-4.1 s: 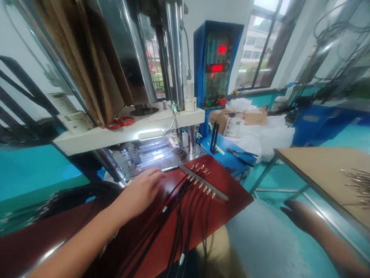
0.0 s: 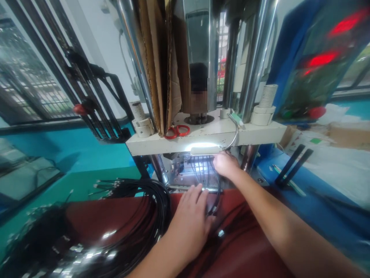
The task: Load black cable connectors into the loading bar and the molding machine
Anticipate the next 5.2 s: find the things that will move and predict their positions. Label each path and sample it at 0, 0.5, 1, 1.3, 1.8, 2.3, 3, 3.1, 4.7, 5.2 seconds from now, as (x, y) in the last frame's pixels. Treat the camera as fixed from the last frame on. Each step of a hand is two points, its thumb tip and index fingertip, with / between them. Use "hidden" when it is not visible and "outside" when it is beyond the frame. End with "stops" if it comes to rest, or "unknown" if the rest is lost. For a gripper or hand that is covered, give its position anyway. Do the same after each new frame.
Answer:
left hand: (207, 216)/(206, 191) (207, 215)/(206, 193) (210, 221)/(209, 196) (209, 220)/(209, 196) (208, 217)/(207, 194) (205, 216)/(204, 194) (203, 218)/(205, 194) (204, 218)/(205, 194) (179, 166)/(188, 154) (181, 167)/(190, 156)

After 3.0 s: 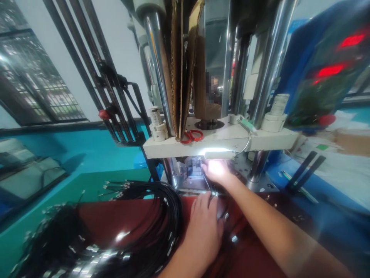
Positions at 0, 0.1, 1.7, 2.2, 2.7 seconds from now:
left hand: (216, 221)/(217, 198) (217, 221)/(217, 197) (189, 169)/(197, 157) (190, 170)/(199, 159) (194, 170)/(201, 159)
right hand: (203, 165)/(204, 162) (203, 166)/(203, 162) (223, 160)/(222, 160) (223, 160)/(223, 159) (225, 162)/(222, 159)

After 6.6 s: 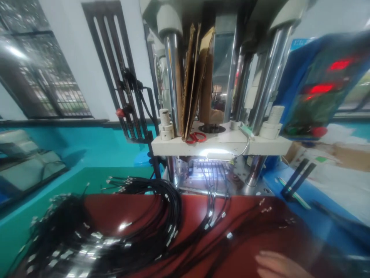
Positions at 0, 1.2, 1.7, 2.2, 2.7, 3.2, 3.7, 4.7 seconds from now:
bundle of black cables: (234, 233) (234, 233) (234, 233) (234, 233) (255, 241) (254, 219) (247, 224) (245, 235)

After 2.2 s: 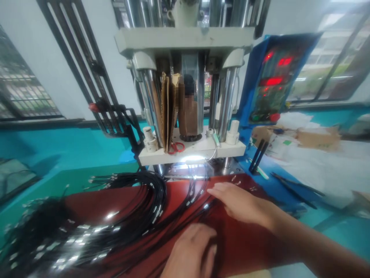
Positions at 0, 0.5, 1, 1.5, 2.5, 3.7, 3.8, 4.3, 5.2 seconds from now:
bundle of black cables: (208, 207) (225, 207) (217, 186) (213, 191) (211, 198) (214, 198) (214, 199) (222, 211) (219, 220)
left hand: (209, 242)/(221, 231) (220, 215)/(223, 212) (216, 201)/(221, 208) (197, 205)/(192, 221) (196, 222)/(192, 223) (197, 215)/(196, 217) (191, 222)/(191, 224) (231, 226)/(230, 223) (222, 209)/(220, 208)
right hand: (228, 205)/(211, 193) (239, 207)/(230, 204) (225, 183)/(215, 175) (214, 173)/(209, 173) (210, 174)/(210, 174) (221, 173)/(220, 175) (221, 172)/(220, 174) (216, 184)/(218, 187) (214, 177)/(210, 181)

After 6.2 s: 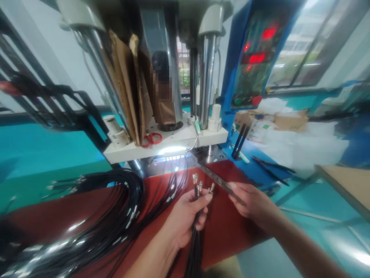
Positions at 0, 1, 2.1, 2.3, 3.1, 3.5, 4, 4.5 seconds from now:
metal loading bar: (183, 176) (217, 180) (216, 183) (216, 183) (214, 184) stops
left hand: (211, 195)/(208, 195) (222, 210)/(215, 208) (211, 204)/(210, 201) (212, 208)/(208, 200) (205, 197)/(203, 198) (216, 196)/(210, 195) (219, 204)/(212, 201) (221, 202)/(214, 202)

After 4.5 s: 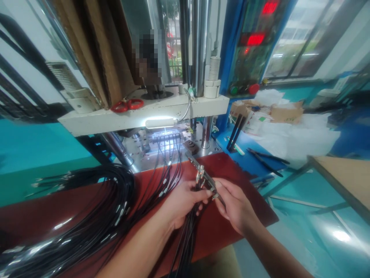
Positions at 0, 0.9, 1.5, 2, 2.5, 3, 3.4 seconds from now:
bundle of black cables: (191, 216) (188, 215) (181, 210) (186, 216) (187, 218) (184, 216) (182, 215)
left hand: (215, 194)/(208, 194) (197, 180)/(197, 183) (198, 175)/(194, 175) (207, 193)/(202, 191) (209, 189)/(203, 191) (203, 186)/(199, 188) (189, 187)/(187, 182)

